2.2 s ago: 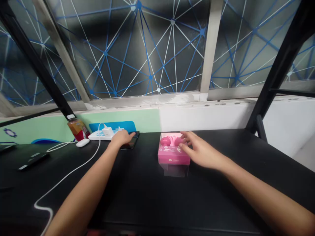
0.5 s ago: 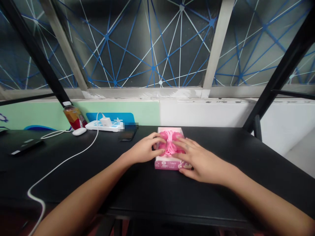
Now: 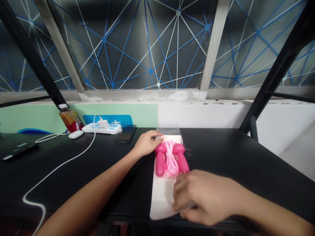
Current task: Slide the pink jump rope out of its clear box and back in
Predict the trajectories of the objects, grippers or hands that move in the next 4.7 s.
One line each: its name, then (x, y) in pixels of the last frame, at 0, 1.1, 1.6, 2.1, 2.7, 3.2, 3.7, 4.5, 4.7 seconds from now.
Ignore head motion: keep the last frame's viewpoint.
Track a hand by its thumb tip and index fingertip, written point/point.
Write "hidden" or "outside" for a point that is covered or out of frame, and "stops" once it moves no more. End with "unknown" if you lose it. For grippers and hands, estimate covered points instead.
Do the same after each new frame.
pink jump rope: (170, 157) (169, 165) (172, 170) (172, 168) (169, 165) (170, 164) (168, 162) (167, 159) (167, 157)
pink cardboard insert: (166, 182) (172, 188) (175, 195) (175, 195) (169, 192) (168, 192) (169, 189) (169, 183) (167, 185)
left hand: (162, 139)/(163, 136) (161, 159)/(159, 154) (162, 163)/(161, 156) (163, 161)/(161, 154) (163, 158)/(160, 152) (164, 154)/(160, 150) (156, 143)/(162, 135) (152, 144)/(159, 142) (154, 143)/(160, 141)
right hand: (186, 218)/(183, 222) (180, 159)/(176, 152) (182, 162)/(178, 157) (181, 160)/(176, 155) (174, 188)/(166, 169) (172, 189)/(161, 173) (173, 183)/(161, 171) (172, 173)/(162, 165) (168, 178)/(157, 167)

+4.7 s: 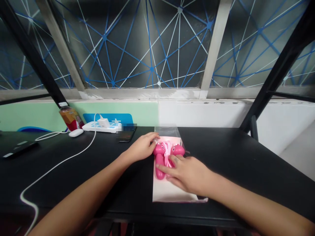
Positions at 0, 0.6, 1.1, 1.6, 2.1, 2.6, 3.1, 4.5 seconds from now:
pink jump rope: (168, 157) (170, 151) (171, 151) (167, 142) (167, 142) (168, 143) (168, 141) (167, 138)
pink cardboard insert: (167, 184) (169, 178) (164, 174) (163, 160) (168, 157) (167, 161) (166, 157) (168, 149)
left hand: (155, 142)/(161, 140) (157, 146)/(165, 143) (156, 147)/(165, 140) (154, 147)/(165, 144) (159, 148)/(164, 144) (159, 149)/(165, 144) (158, 147)/(164, 146) (155, 153)/(161, 147)
right hand: (169, 178)/(158, 166) (167, 167)/(163, 157) (170, 226)/(162, 197) (174, 189)/(164, 169) (178, 158)/(174, 141) (180, 180)/(175, 178) (179, 170)/(169, 168) (185, 157)/(178, 146)

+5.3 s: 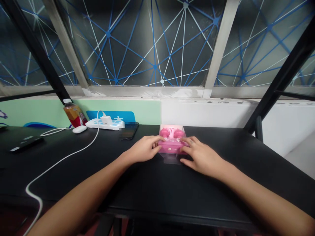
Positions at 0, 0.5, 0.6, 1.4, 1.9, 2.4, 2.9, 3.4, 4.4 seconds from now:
pink jump rope: (172, 134) (172, 134) (172, 134) (172, 134) (172, 134) (172, 134) (172, 134) (172, 134) (171, 146)
pink cardboard insert: (172, 146) (172, 146) (172, 146) (172, 146) (172, 146) (172, 146) (172, 146) (175, 154) (172, 162)
clear plastic box: (172, 140) (171, 143) (171, 149) (171, 146) (169, 146) (170, 146) (172, 146) (174, 148) (171, 144)
left hand: (161, 146)/(166, 142) (160, 151)/(164, 147) (160, 156)/(164, 151) (161, 154)/(163, 149) (159, 152)/(161, 148) (158, 153)/(161, 149) (158, 153)/(163, 149) (162, 154)/(166, 147) (163, 154)/(164, 147)
right hand: (183, 159)/(181, 153) (184, 153)/(183, 153) (185, 156)/(185, 157) (183, 156)/(177, 154) (183, 154)/(176, 153) (184, 155)/(176, 153) (188, 158)/(178, 152) (192, 157)/(180, 152) (184, 169)/(175, 148)

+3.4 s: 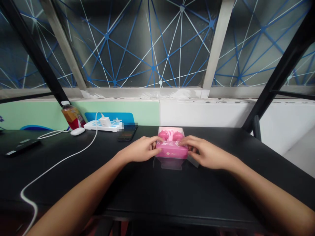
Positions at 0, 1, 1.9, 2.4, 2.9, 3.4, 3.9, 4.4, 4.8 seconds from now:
pink jump rope: (171, 137) (168, 141) (169, 153) (168, 158) (168, 161) stops
pink cardboard insert: (172, 149) (170, 157) (164, 179) (165, 185) (171, 186) stops
clear plastic box: (172, 142) (169, 139) (169, 136) (169, 133) stops
left hand: (160, 149)/(164, 143) (161, 149)/(162, 143) (161, 138)/(160, 135) (162, 136)/(160, 129) (159, 134)/(157, 126) (163, 156)/(159, 148) (164, 154)/(159, 150) (160, 156)/(159, 150) (160, 156)/(160, 150)
right hand: (190, 152)/(178, 147) (183, 164)/(173, 144) (187, 216)/(167, 208) outside/(169, 221) (180, 157)/(175, 156) (178, 157)/(174, 149) (180, 153)/(177, 149) stops

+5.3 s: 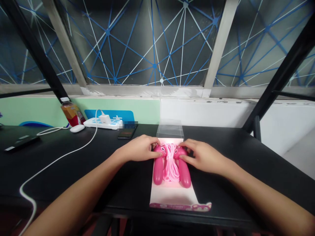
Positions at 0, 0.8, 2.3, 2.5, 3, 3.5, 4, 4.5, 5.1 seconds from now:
pink jump rope: (171, 162) (172, 158) (172, 157) (172, 153) (173, 150) (172, 139) (170, 139) (170, 137) (169, 136)
pink cardboard insert: (173, 187) (170, 184) (171, 183) (171, 178) (165, 175) (168, 159) (171, 153) (171, 149) (171, 147)
clear plastic box: (170, 131) (170, 131) (169, 134) (170, 135) (171, 135) (171, 137) (170, 139) stops
left hand: (164, 155)/(161, 150) (167, 150)/(164, 145) (158, 141)/(163, 138) (159, 144)/(166, 142) (159, 143)/(167, 140) (158, 144)/(167, 143) (159, 145)/(166, 143) (164, 155)/(168, 143) (162, 148)/(168, 143)
right hand: (182, 156)/(178, 149) (173, 177)/(168, 162) (175, 172)/(165, 164) (175, 166)/(167, 158) (178, 235)/(164, 198) (171, 181)/(170, 171) (183, 158)/(175, 150) (183, 150)/(179, 139) (185, 154)/(180, 144)

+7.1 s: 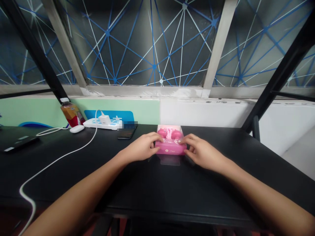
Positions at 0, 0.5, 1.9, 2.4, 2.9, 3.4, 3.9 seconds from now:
left hand: (158, 148)/(164, 143) (157, 148)/(165, 143) (158, 148)/(165, 144) (163, 152)/(166, 147) (163, 150)/(164, 152) stops
right hand: (187, 151)/(179, 146) (186, 153)/(182, 149) (181, 154)/(182, 153) (182, 152)/(180, 151) (183, 153)/(182, 154) (183, 154)/(178, 153) (184, 154)/(179, 154)

